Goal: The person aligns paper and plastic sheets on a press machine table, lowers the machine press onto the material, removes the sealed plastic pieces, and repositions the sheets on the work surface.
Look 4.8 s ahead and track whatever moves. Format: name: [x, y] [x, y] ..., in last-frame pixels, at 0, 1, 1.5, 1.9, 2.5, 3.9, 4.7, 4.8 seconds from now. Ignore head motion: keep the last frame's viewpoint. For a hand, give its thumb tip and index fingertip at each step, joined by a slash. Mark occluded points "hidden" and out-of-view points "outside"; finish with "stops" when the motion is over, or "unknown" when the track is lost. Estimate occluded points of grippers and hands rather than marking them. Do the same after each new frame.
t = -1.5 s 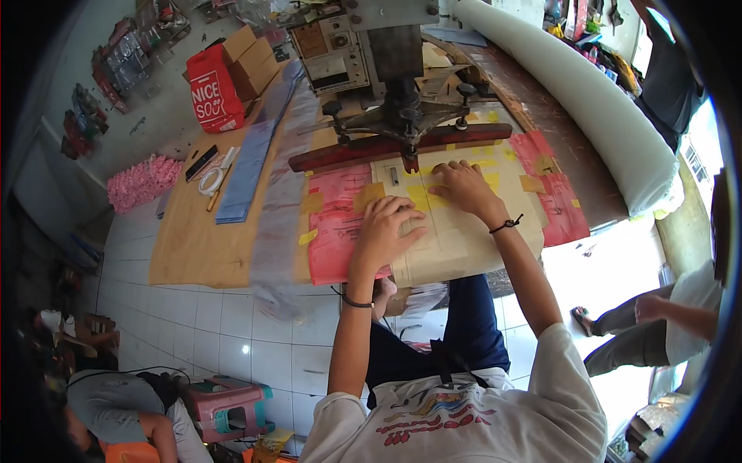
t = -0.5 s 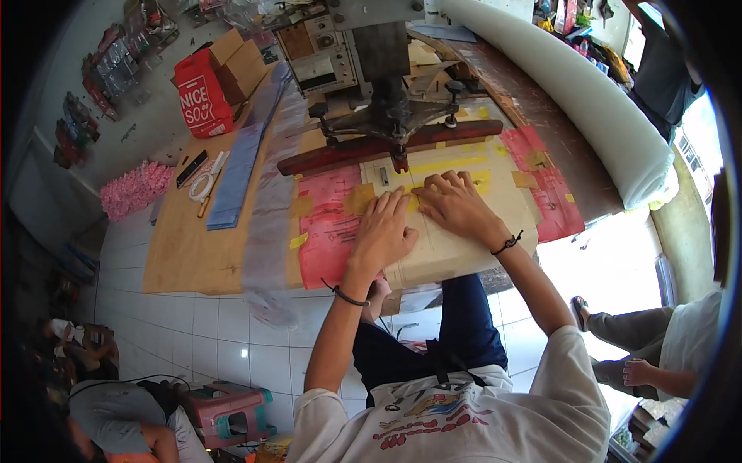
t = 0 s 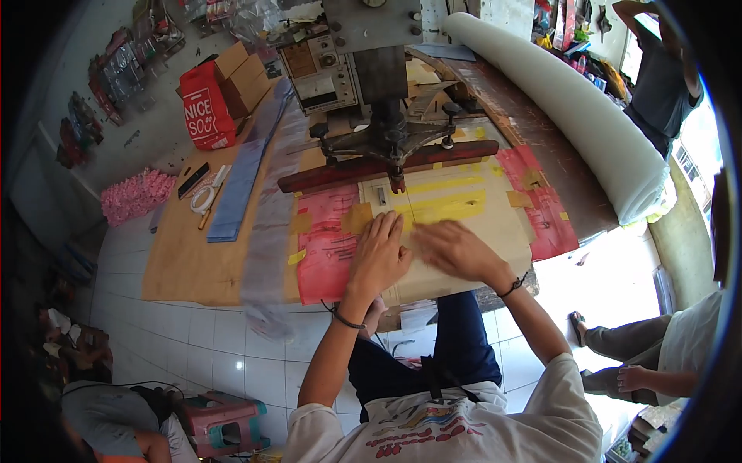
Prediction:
right hand: [428, 256]/[420, 232] [434, 250]/[430, 239] [407, 214]/[407, 192] [418, 233]/[414, 211] [411, 217]/[406, 197] [432, 241]/[425, 220] [437, 248]/[432, 233] [437, 249]/[432, 233]

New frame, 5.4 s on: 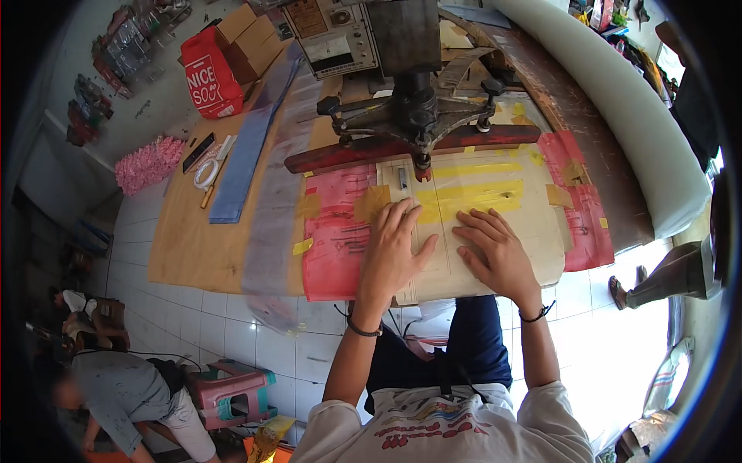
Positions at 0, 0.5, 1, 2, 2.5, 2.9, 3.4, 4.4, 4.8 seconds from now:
clear plastic sleeve: [444, 237] [436, 247] [447, 251] [454, 248] [454, 248] [454, 249] [443, 250] [446, 254] [472, 251]
left hand: [432, 237]/[418, 207] [409, 228]/[409, 203] [412, 242]/[399, 212] [535, 400]/[525, 358] [538, 387]/[549, 346] [434, 241]/[424, 210] [433, 242]/[423, 211] [436, 243]/[422, 209] [459, 241]/[444, 219]

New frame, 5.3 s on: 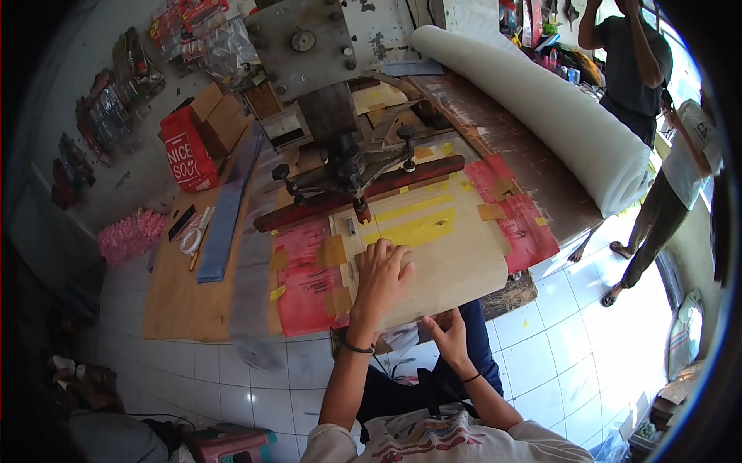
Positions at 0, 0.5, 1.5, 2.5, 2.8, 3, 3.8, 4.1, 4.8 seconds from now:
clear plastic sleeve: [422, 289] [430, 267] [487, 343] [554, 213] [547, 137] [536, 119] [532, 135] [532, 168] [533, 168]
left hand: [408, 265]/[401, 251] [423, 269]/[414, 243] [456, 346]/[485, 323] [543, 181]/[513, 134] [537, 138]/[517, 97] [530, 120]/[511, 89] [483, 86]/[470, 77] [505, 136]/[495, 122] [546, 189]/[537, 175]
right hand: [423, 320]/[431, 311] [447, 337]/[441, 341] [531, 351]/[518, 355] [579, 285]/[570, 267] [524, 345]/[515, 338] [496, 353]/[490, 351] [587, 182]/[586, 190] [578, 203]/[578, 209] [518, 146]/[536, 146]

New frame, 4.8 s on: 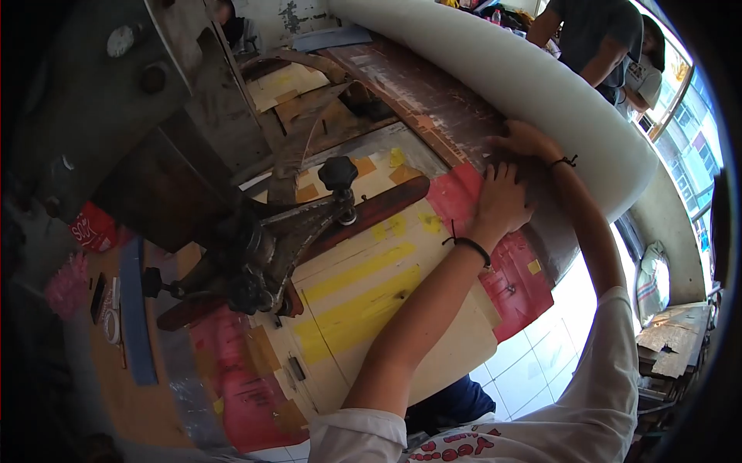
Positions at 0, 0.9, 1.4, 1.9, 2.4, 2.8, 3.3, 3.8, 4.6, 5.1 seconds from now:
clear plastic sleeve: [516, 174] [480, 115] [460, 134] [513, 168] [525, 197] hidden hidden hidden hidden hidden
clear plastic sleeve: hidden hidden hidden hidden hidden hidden hidden [185, 384] [190, 427] [149, 370]
left hand: [534, 202]/[519, 180] [532, 194]/[522, 165] [532, 199]/[520, 173] [530, 197]/[517, 170] [531, 274]/[527, 258] [242, 440]/[211, 403] [178, 405]/[172, 399] [176, 401]/[180, 404] [186, 446]/[200, 450] [148, 390]/[144, 371]
right hand: [489, 137]/[509, 135] [438, 16]/[431, 15] [412, 71]/[417, 63] [509, 157]/[502, 134] [550, 240]/[551, 216] [477, 359]/[468, 359] [407, 366]/[400, 361] [402, 366]/[397, 358] [192, 435]/[176, 409] [115, 384]/[122, 373]

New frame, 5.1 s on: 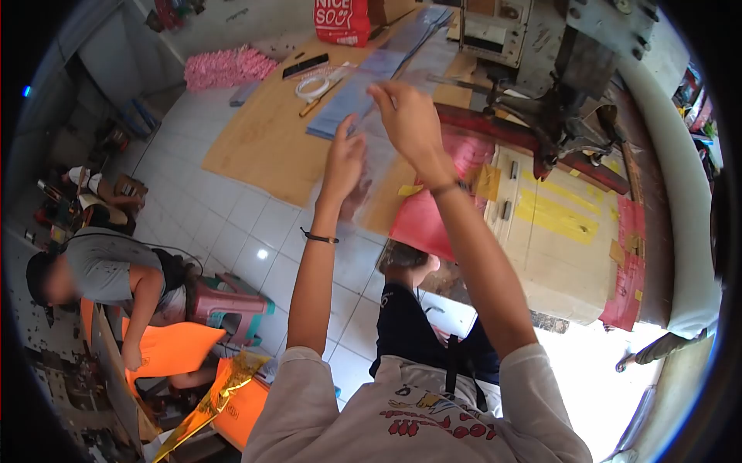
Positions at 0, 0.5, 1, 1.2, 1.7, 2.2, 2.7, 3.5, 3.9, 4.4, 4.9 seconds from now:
clear plastic sleeve: [373, 122] [389, 59] [389, 56] [396, 68] [409, 86] [410, 89] [400, 84] stops
steel ruler: [460, 83] [460, 83] [460, 83] [460, 83] [460, 83] [460, 83] [460, 83] [460, 83] [484, 91] [569, 130] [619, 149]
left hand: [359, 130]/[356, 121] [399, 157]/[394, 134] [373, 110]/[365, 100] [368, 87]/[363, 77] [365, 110]/[374, 110] [364, 119]/[373, 116] [366, 118]/[375, 117] stops
right hand: [371, 90]/[374, 94] outside [308, 55]/[313, 57] [322, 122]/[319, 113] [655, 137]/[649, 130] [610, 154]/[608, 145] [608, 154]/[603, 143] [602, 148]/[597, 138] [604, 149]/[599, 137] [606, 129]/[610, 139] [664, 167]/[669, 186]

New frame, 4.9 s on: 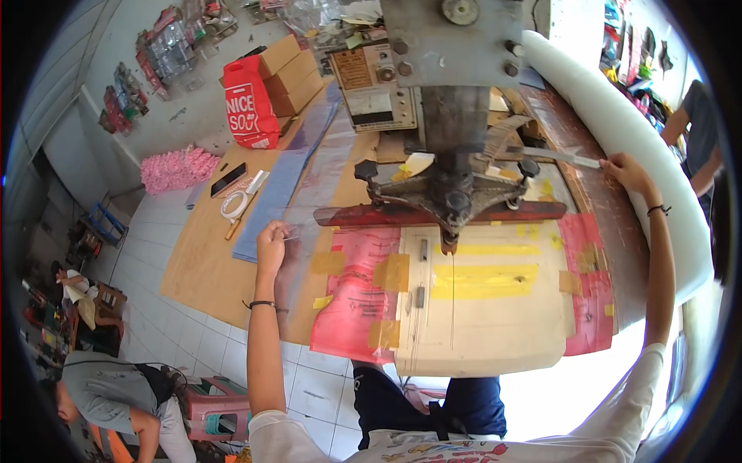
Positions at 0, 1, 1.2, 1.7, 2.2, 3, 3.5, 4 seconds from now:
clear plastic sleeve: [307, 191] [308, 184] [305, 183] [310, 182] [305, 189] [236, 145] [57, 104] [150, 348]
steel ruler: [554, 156] [604, 74] [576, 66] [548, 63] [543, 63] hidden hidden hidden
left hand: [280, 229]/[286, 232] [288, 227]/[284, 220] [288, 225]/[283, 218] [283, 222]/[285, 223] [283, 221]/[287, 223] [180, 134]/[198, 117] unknown
right hand: [603, 161]/[615, 176] [624, 100]/[626, 90] [600, 84]/[595, 77] [571, 79]/[563, 71] [566, 73]/[563, 71] [263, 312]/[260, 288] [260, 308]/[261, 283] [258, 302]/[260, 282]

